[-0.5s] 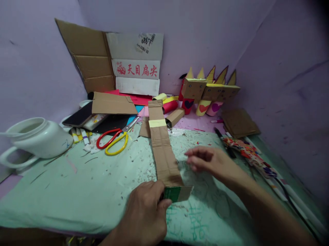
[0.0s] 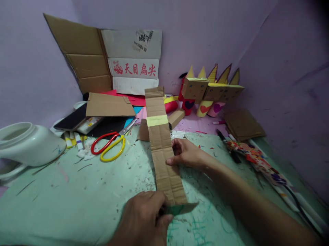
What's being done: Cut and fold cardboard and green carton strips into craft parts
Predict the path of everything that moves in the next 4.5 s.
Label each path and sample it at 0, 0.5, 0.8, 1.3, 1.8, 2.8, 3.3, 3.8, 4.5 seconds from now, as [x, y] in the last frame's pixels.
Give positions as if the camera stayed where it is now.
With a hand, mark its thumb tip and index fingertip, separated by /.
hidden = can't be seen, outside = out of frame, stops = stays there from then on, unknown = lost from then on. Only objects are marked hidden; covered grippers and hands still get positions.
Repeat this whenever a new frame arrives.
long brown and green cardboard strip: [162, 150] [166, 163] [165, 164] [166, 165] [168, 160] [167, 150] [168, 148] [167, 145] [168, 163]
left hand: [160, 218]/[166, 215] [155, 158]/[151, 149] [161, 163]/[159, 150] [160, 167]/[156, 152] [161, 171]/[163, 165] [163, 174]/[166, 167] unknown
right hand: [168, 164]/[171, 149] [167, 164]/[171, 150] [167, 164]/[171, 150] [170, 170]/[170, 152] [172, 169]/[172, 154] [178, 203]/[172, 194] [176, 197]/[173, 191] [175, 210]/[178, 205] [169, 160]/[165, 158]

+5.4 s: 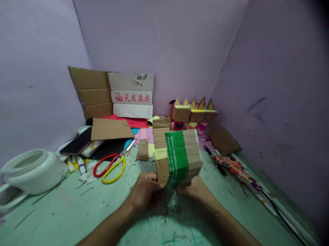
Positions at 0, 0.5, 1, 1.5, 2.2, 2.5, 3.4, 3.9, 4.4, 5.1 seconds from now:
long brown and green cardboard strip: [175, 157] [174, 159] [180, 170] [172, 170] [157, 144] [174, 155] [169, 156] [168, 165] [166, 161] [181, 168]
right hand: [173, 188]/[165, 163] [173, 184]/[171, 168] [183, 163]/[184, 146] [170, 168]/[170, 147] [213, 145]/[207, 135] [174, 156]/[172, 154] [163, 167]/[162, 161] [176, 160]/[173, 175] [178, 160]/[171, 167] [196, 154]/[187, 150]

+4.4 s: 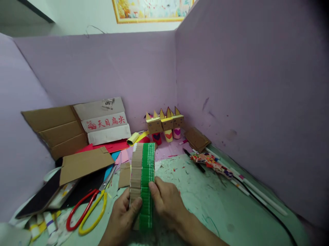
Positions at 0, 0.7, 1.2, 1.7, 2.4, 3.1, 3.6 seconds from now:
long brown and green cardboard strip: [142, 183] [155, 186] [155, 172] [158, 170] [154, 177] [173, 159] [175, 159]
scissors with red and yellow handles: [95, 203] [95, 203] [95, 203] [99, 195] [122, 195] [115, 205] [122, 214]
left hand: [144, 196]/[145, 193] [141, 207]/[142, 219] [115, 198]/[117, 190] [90, 213]/[97, 199] [137, 199]/[128, 176] [121, 198]/[126, 183] [123, 223]/[129, 191]
right hand: [151, 179]/[149, 187] [161, 168]/[157, 166] [151, 176]/[151, 171] [153, 173]/[155, 168] [147, 182]/[149, 176] [157, 172]/[161, 160] [155, 181]/[157, 171]

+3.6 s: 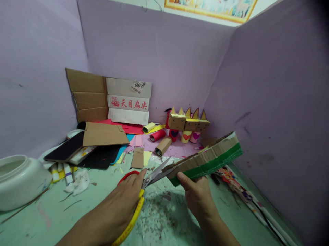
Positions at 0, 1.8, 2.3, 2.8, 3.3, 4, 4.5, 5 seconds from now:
long brown and green cardboard strip: [205, 160] [203, 161] [202, 160] [192, 162] [173, 167] [164, 176] [152, 189] [157, 196]
scissors with red and yellow handles: [140, 190] hidden hidden [124, 175] [115, 177] stops
right hand: [178, 173]/[179, 164] [176, 175]/[177, 168] [177, 174]/[176, 167] [173, 174]/[173, 163] [155, 193]/[152, 180] [156, 201]/[150, 183] [151, 204]/[148, 198] [158, 186]/[160, 189]

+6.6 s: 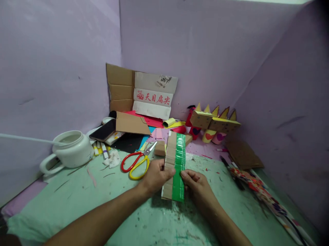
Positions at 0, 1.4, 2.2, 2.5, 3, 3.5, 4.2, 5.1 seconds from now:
long brown and green cardboard strip: [174, 166] [176, 168] [179, 197] [178, 195] [181, 194] [182, 192] [183, 193] [175, 197]
left hand: [181, 171]/[176, 167] [179, 161]/[176, 169] [188, 182]/[184, 179] [183, 171]/[180, 177] [175, 166]/[170, 174] [172, 163]/[168, 169] [174, 162]/[168, 168] [160, 147]/[160, 153]
right hand: [180, 172]/[181, 184] [176, 190]/[168, 186] [189, 168]/[187, 158] [188, 170]/[190, 159] [196, 163]/[192, 162] [200, 161]/[196, 162] [203, 166]/[198, 159] [193, 186]/[187, 173]

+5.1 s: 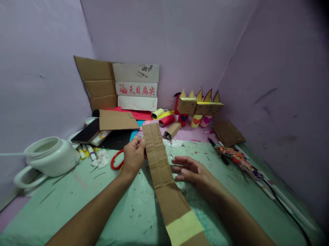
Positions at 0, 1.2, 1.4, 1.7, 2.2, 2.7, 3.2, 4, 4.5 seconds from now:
long brown and green cardboard strip: [164, 184] [173, 171] [175, 171] [173, 171] [179, 179] [178, 192] [176, 189] [170, 165] [158, 150]
left hand: [146, 140]/[146, 145] [167, 163]/[163, 165] [168, 160]/[163, 163] [167, 163]/[167, 158] [159, 159]/[163, 155] [167, 158]/[163, 152] [165, 158]/[162, 152] [157, 146]/[153, 146] [158, 152]/[148, 155]
right hand: [180, 171]/[175, 160] [176, 148]/[177, 148] [176, 147]/[175, 150] [173, 150]/[172, 151] [177, 143]/[170, 155] [172, 162]/[168, 152] [169, 160]/[168, 155] [173, 175]/[162, 175] [172, 169]/[171, 166]

